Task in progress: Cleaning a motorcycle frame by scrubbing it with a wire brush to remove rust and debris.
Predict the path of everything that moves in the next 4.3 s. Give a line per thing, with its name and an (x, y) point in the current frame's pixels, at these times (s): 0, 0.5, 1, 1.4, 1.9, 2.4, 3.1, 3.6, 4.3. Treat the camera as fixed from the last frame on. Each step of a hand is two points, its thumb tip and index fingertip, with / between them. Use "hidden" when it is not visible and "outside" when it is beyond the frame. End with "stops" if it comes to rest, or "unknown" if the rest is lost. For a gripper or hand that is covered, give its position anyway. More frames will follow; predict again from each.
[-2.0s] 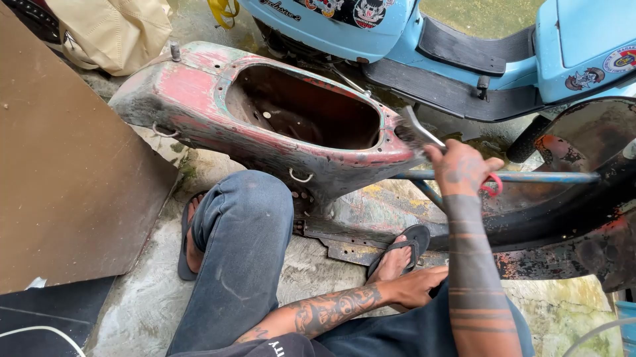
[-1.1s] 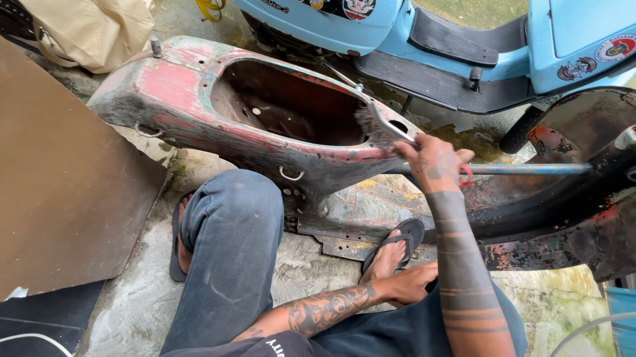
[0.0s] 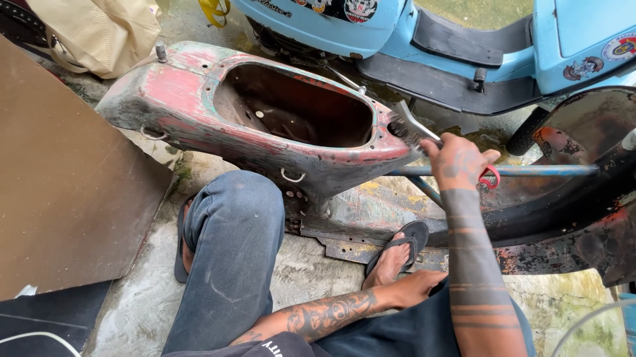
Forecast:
wire brush with red handle loop: (429, 136) (413, 136) (398, 134) (399, 135) (421, 135) (431, 133) (423, 135) (436, 137) (421, 135)
left hand: (453, 303)/(460, 285) (452, 302)/(446, 294) (450, 292)/(463, 276) (447, 286)/(465, 269) (450, 304)/(465, 271) (452, 294)/(466, 268) (453, 297)/(459, 284) (452, 297)/(458, 287) (452, 302)/(465, 291)
right hand: (421, 140)/(438, 156) (403, 141)/(422, 156) (390, 142)/(410, 156) (390, 142)/(409, 157) (411, 140)/(428, 156) (423, 138)/(439, 155) (409, 138)/(428, 155) (427, 141)/(440, 157) (408, 140)/(427, 157)

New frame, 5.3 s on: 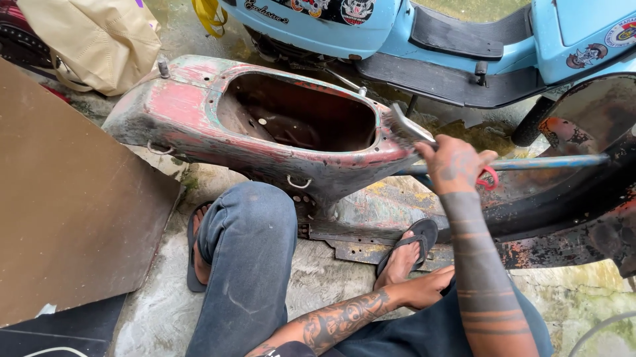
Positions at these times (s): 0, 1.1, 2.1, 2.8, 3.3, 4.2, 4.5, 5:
wire brush with red handle loop: (422, 136) (438, 142) (423, 131) (437, 129) (411, 137) (404, 140) (401, 141) (432, 133)
left hand: (459, 303)/(474, 267) (452, 311)/(463, 288) (242, 165)/(233, 133) stops
right hand: (414, 143)/(432, 159) (427, 148)/(444, 167) (414, 140)/(430, 154) (427, 135)/(449, 147) (403, 147)/(424, 155) (397, 151)/(415, 149) (396, 150)/(412, 149) (425, 143)/(444, 144)

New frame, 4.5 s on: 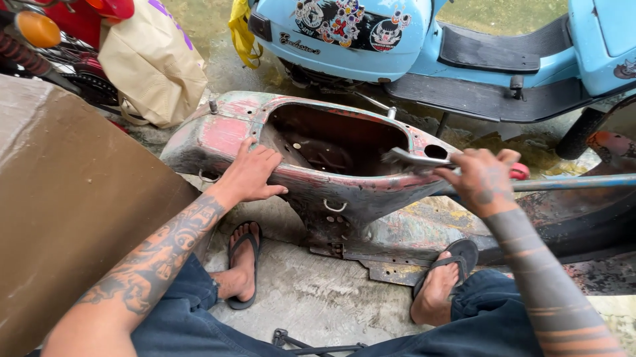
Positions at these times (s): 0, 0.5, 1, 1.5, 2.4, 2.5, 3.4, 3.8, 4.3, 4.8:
wire brush with red handle loop: (439, 163) (471, 154) (458, 154) (472, 150) (469, 158) (444, 170) (438, 165) (456, 159) (452, 155) (479, 152)
right hand: (435, 173)/(452, 170) (465, 163)/(485, 164) (459, 161)/(480, 167) (466, 157)/(488, 166) (461, 167)/(478, 172) (440, 179)/(446, 176) (435, 175)/(449, 178) (448, 168)/(467, 173) (450, 163)/(468, 165) (472, 158)/(489, 166)

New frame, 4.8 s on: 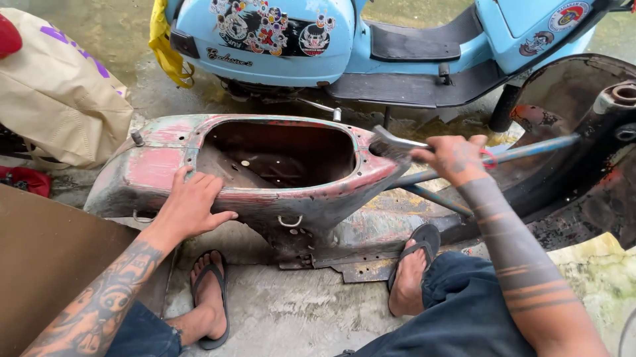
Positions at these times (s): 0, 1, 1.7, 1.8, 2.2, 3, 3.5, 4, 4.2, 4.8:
wire brush with red handle loop: (417, 147) (406, 155) (423, 145) (409, 151) (408, 152) (403, 155) (381, 170) (378, 182) (386, 177) (354, 194)
right hand: (412, 153)/(429, 158) (398, 163)/(416, 167) (416, 150)/(438, 163) (400, 158)/(418, 165) (398, 158)/(421, 170) (392, 162)/(417, 174) (374, 180)/(398, 186) (372, 190)/(384, 190) (382, 189)/(395, 196) (339, 205)/(339, 213)

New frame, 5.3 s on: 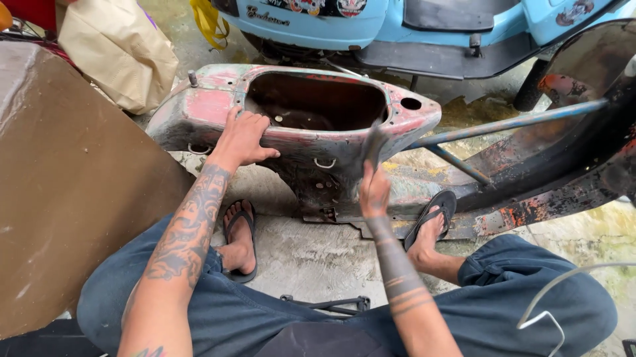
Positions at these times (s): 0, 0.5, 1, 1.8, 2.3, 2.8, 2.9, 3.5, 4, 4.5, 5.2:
wire brush with red handle loop: (374, 159) (356, 199) (349, 217) (373, 162) (364, 182) (359, 206) (365, 180) (368, 182) (369, 198) (371, 180) (369, 191)
left hand: (276, 155)/(262, 132) (277, 155)/(263, 133) (277, 154)/(263, 131) (277, 155)/(264, 131) (277, 154)/(264, 131) (278, 155)/(265, 131) (278, 155)/(265, 133) (278, 155)/(265, 131) (278, 155)/(264, 131) (277, 154)/(264, 130) (302, 140)/(281, 132)
right hand: (366, 163)/(359, 170) (355, 207)/(346, 204) (345, 220)/(342, 220) (364, 167)/(356, 170) (358, 187)/(354, 187) (354, 210)/(352, 217) (359, 187)/(353, 193) (360, 190)/(357, 194) (365, 201)/(367, 207) (363, 188)/(362, 195) (360, 198)/(362, 204)

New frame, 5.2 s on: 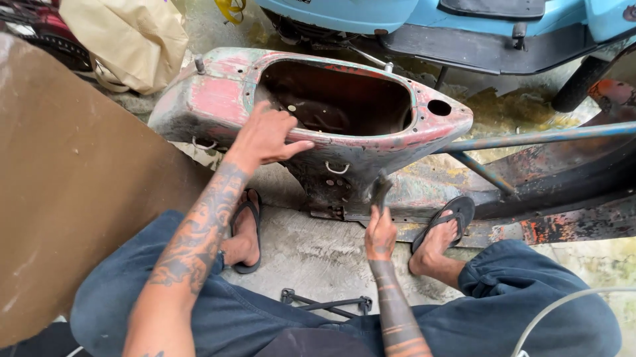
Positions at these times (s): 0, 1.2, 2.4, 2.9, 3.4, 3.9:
wire brush with red handle loop: (381, 201) (372, 227) (375, 192) (391, 195) (390, 176) (403, 164)
left hand: (312, 145)/(290, 133) (325, 125)/(307, 135) (320, 128)/(299, 145) (324, 125)/(306, 149) (323, 122)/(310, 142) (326, 124)/(310, 141)
right hand: (370, 209)/(371, 214) (365, 235)/(364, 238) (366, 198)/(366, 196) (386, 202)/(382, 203) (378, 183)/(379, 188) (394, 168)/(387, 180)

